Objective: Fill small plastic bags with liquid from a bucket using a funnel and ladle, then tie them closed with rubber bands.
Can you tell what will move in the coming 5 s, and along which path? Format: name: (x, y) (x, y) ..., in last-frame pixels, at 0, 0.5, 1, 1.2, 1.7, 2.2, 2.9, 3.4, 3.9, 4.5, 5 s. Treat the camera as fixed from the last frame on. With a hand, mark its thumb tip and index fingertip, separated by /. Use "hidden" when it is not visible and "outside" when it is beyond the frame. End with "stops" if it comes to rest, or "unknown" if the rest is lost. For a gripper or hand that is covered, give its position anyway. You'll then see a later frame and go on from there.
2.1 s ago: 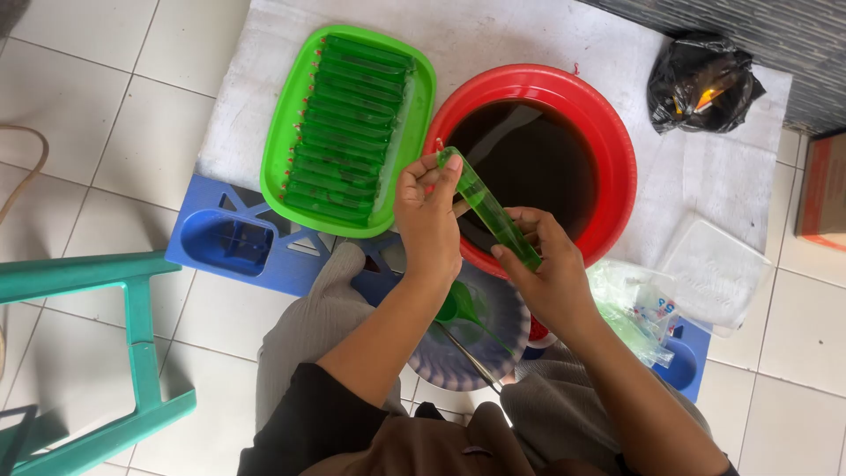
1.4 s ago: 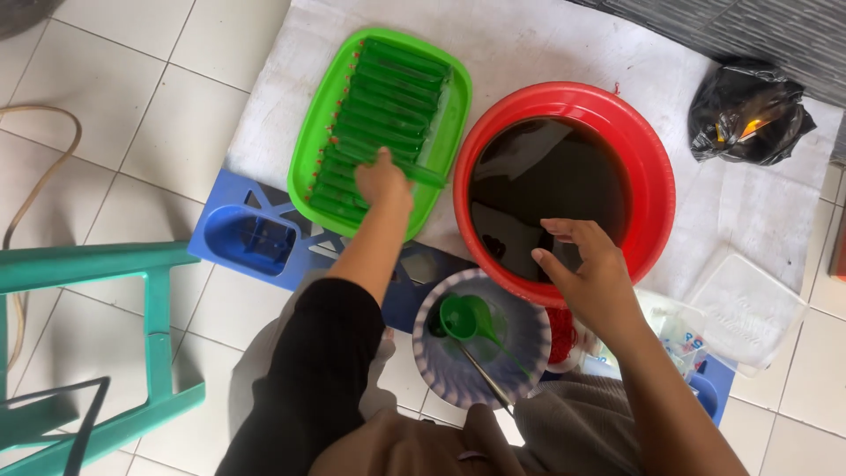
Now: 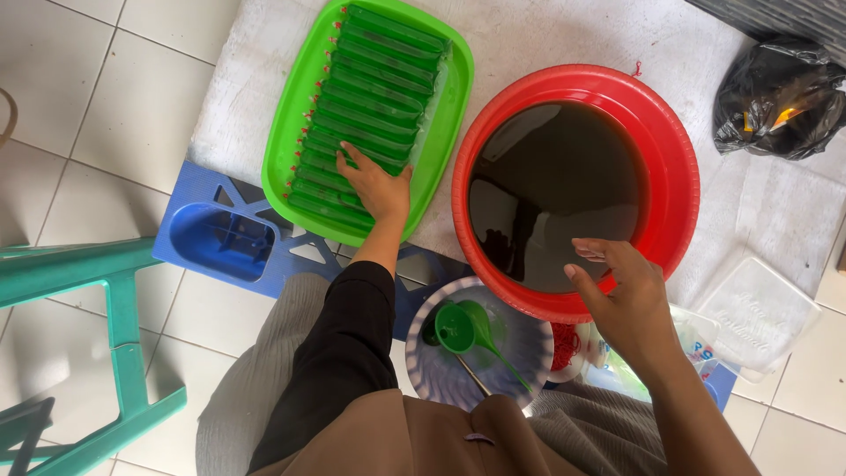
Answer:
small clear plastic bag: hidden hidden hidden hidden hidden hidden hidden (750, 396) (642, 382) (550, 280) (582, 301)
green plastic funnel: (455, 328) (455, 328) (455, 328) (455, 328) (455, 328) hidden hidden hidden hidden (456, 336) (503, 328)
left hand: (408, 168)/(343, 143) (413, 170)/(346, 144) (400, 165)/(339, 148) (443, 113)/(380, 86) (672, 389)/(648, 304) (575, 321)/(550, 269) (578, 313)/(554, 267) (601, 329)/(603, 295) (622, 377)/(628, 369) (558, 282)/(547, 264) (575, 306)/(567, 300)
right hand: (572, 268)/(578, 245) (570, 269)/(575, 250) (636, 255)/(650, 237) (776, 259)/(787, 247) (694, 343)/(688, 333) (648, 378)/(661, 371) (671, 378)/(671, 380) (736, 405)/(727, 386) (618, 383)/(660, 347) (460, 355)/(460, 353) (447, 365)/(449, 359)

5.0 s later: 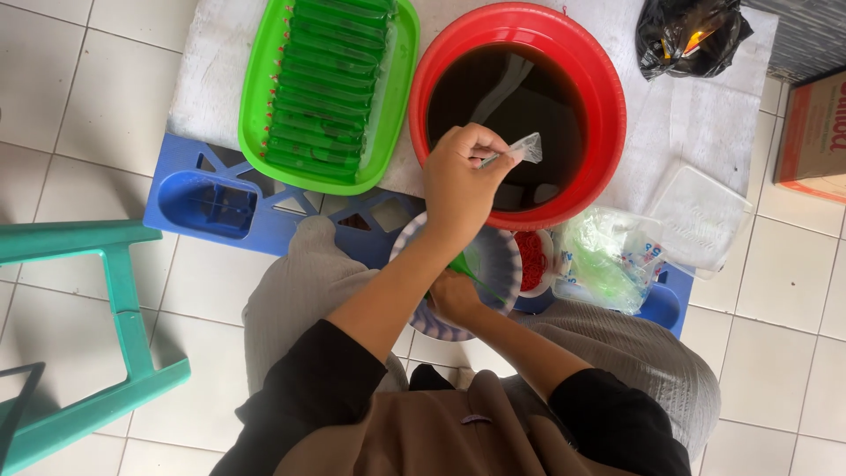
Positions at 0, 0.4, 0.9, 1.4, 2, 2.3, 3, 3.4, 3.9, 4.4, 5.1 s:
small clear plastic bag: (517, 152) (521, 142) (513, 135) (508, 127) (515, 150) (497, 133) (496, 144) (490, 141) (477, 128) (461, 127) (422, 90)
green plastic funnel: (472, 236) (516, 198) (619, 109) (570, 103) (572, 113) (550, 87) (535, 66) (525, 59) (500, 44) (483, 35) (457, 22)
green plastic ladle: (464, 268) (464, 268) (464, 268) (464, 268) (464, 268) (464, 268) (453, 261) (456, 253) (501, 191) (522, 149) (548, 96)
left hand: (512, 159)/(505, 152) (513, 154)/(515, 143) (499, 138)/(494, 141) (501, 141)/(494, 135) (534, 153)/(530, 134) (526, 123)/(522, 110) (516, 109)/(515, 97) (506, 105)/(507, 85) (496, 85)/(484, 82) (481, 80)/(471, 74) (454, 66)/(445, 49)
right hand: (433, 297)/(434, 290) (434, 293)/(437, 291) (622, 150)/(626, 151) (585, 148)/(585, 141) (563, 158)/(556, 148) (582, 164)/(591, 156) (468, 297)/(481, 278) (503, 264)/(493, 261) (531, 205)/(522, 198) (480, 143)/(477, 140) (559, 110)/(566, 105)

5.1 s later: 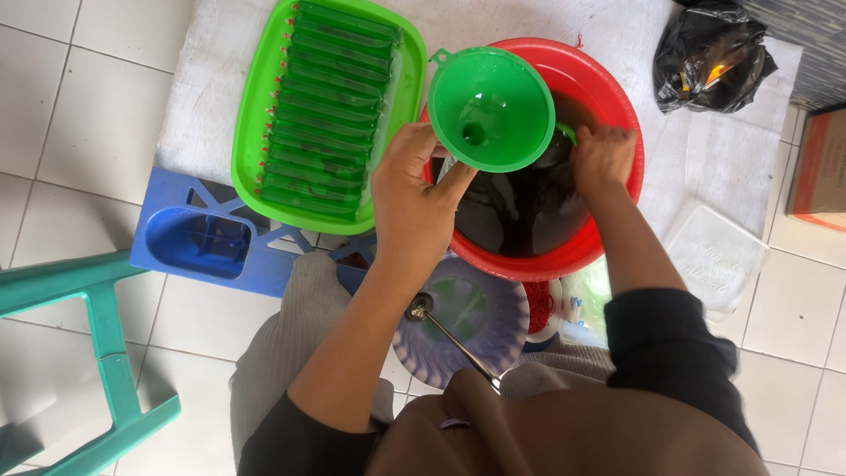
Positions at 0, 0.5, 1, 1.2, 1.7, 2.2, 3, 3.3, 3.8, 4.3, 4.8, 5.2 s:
small clear plastic bag: (444, 169) (455, 182) (453, 173) (449, 167) (448, 167) (458, 174) (462, 170) (465, 174) (470, 176) (472, 177) (469, 175) (474, 180)
green plastic funnel: (490, 110) (491, 109) (493, 108) (496, 109) (500, 110) (510, 114) (514, 120) (518, 121) (517, 123) (518, 129) (513, 127) (521, 129)
green plastic ladle: (566, 131) (546, 228) (556, 189) (560, 174) (569, 138) (509, 203) (545, 144) (558, 123) (532, 229) (552, 185) (572, 142) (534, 229)
left hand: (481, 146)/(472, 126) (488, 149)/(476, 131) (486, 151)/(475, 129) (485, 147)/(474, 125) (485, 149)/(475, 128) (496, 154)/(483, 138) (499, 154)/(490, 136) (503, 156)/(493, 138) (509, 159)/(499, 145) (504, 162)/(497, 147) (501, 161)/(495, 149) (511, 164)/(504, 150)
right hand: (577, 147)/(585, 141) (559, 244)/(568, 237) (475, 183)/(477, 175) (496, 146)/(496, 143) (571, 148)/(587, 141) (521, 220)/(532, 213) (513, 125)/(512, 128) (569, 133)/(569, 132) (544, 241)/(549, 232) (490, 157)/(490, 154) (583, 157)/(589, 152) (546, 242)/(556, 237)

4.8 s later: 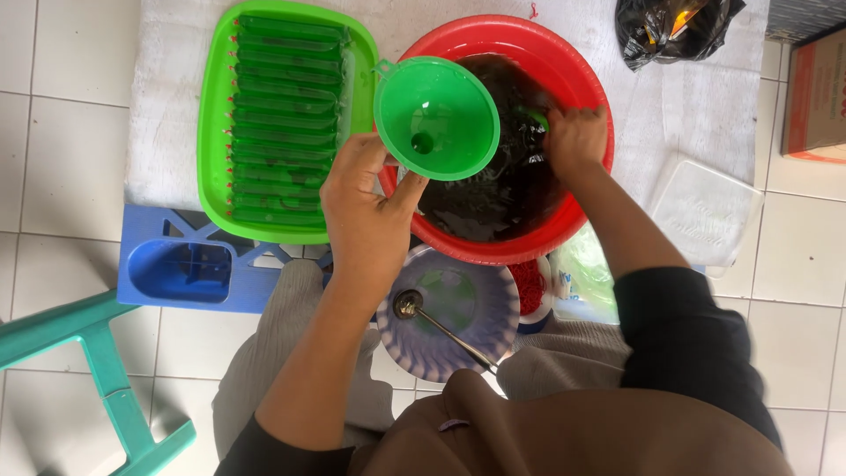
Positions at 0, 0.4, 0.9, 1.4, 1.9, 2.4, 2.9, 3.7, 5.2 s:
small clear plastic bag: (400, 175) (405, 179) (407, 179) (399, 181) (407, 185) (404, 184) (398, 184) (402, 183) (442, 191)
green plastic funnel: (436, 119) (442, 121) (449, 122) (447, 120) (455, 125) (454, 124) (450, 126) (449, 122) (488, 144)
green plastic ladle: (534, 119) (506, 212) (521, 166) (535, 121) (466, 188) hidden hidden (481, 203) (602, 113)
left hand: (430, 155)/(422, 144) (439, 157)/(429, 145) (439, 161)/(427, 145) (434, 168)/(426, 146) (442, 171)/(434, 152) (440, 169)/(432, 147) (434, 168)/(428, 150) (433, 166)/(421, 149) (476, 187)/(460, 179)
right hand: (552, 131)/(558, 125) (524, 224)/(534, 217) (463, 136)/(464, 134) (556, 135)/(556, 136) (481, 206)/(485, 208) (506, 181)/(502, 192) (529, 114)/(537, 115) (482, 207)/(502, 198) (675, 147)/(692, 178)

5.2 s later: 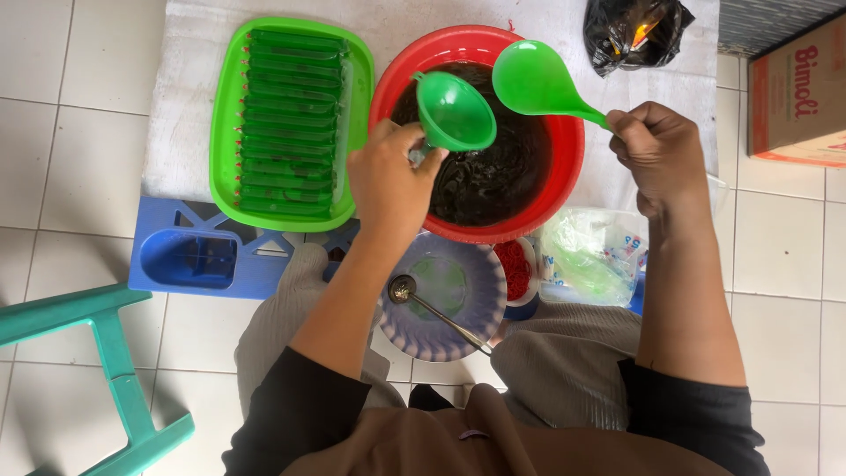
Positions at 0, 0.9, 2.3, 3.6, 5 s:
green plastic funnel: (455, 112) (469, 128) (444, 94) (463, 106) (457, 96)
green plastic ladle: (551, 90) (513, 110) (457, 203) (527, 55) (484, 178)
left hand: (447, 151)/(432, 144) (468, 151)/(458, 141) (435, 130)/(427, 118) (453, 140)/(447, 138) (449, 135)/(439, 125)
right hand: (613, 115)/(628, 139) (575, 147)/(591, 147) (488, 199)/(491, 206) (597, 80)/(604, 100) (508, 182)/(516, 182)

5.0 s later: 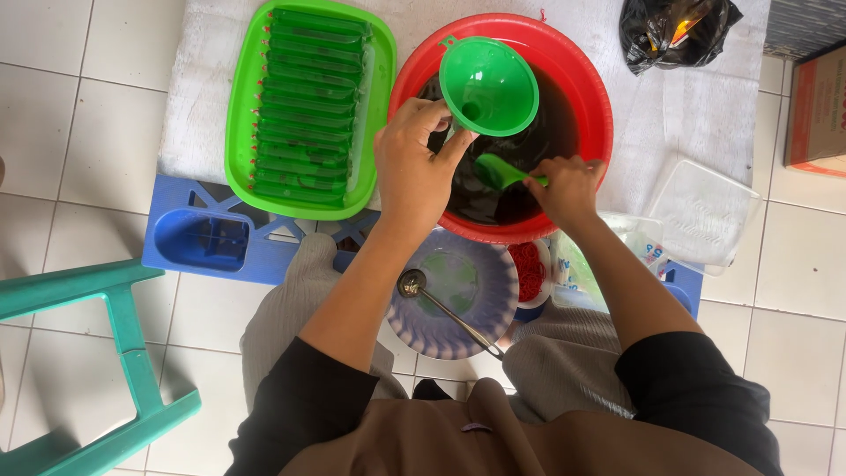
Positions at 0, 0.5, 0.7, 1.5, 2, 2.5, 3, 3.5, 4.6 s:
green plastic funnel: (488, 87) (485, 83) (481, 81) (504, 98) (502, 105) (494, 92) (478, 82) (462, 75) (491, 102)
green plastic ladle: (505, 173) (481, 173) (499, 144) (583, 48) (566, 55) (563, 49) (520, 159) (471, 196) (579, 55)
left hand: (476, 128)/(466, 116) (473, 124)/(463, 113) (471, 124)/(460, 111) (492, 136)/(483, 125) (492, 132)/(483, 121) (485, 128)/(475, 123) (467, 124)/(458, 113) (452, 120)/(445, 108) (480, 138)/(467, 140)
right hand: (530, 179)/(538, 179) (515, 179)/(515, 184) (532, 153)/(534, 157) (664, 72)/(670, 93) (642, 89)/(652, 87) (627, 105)/(656, 106) (539, 169)/(548, 170) (506, 196)/(509, 203) (656, 75)/(660, 92)

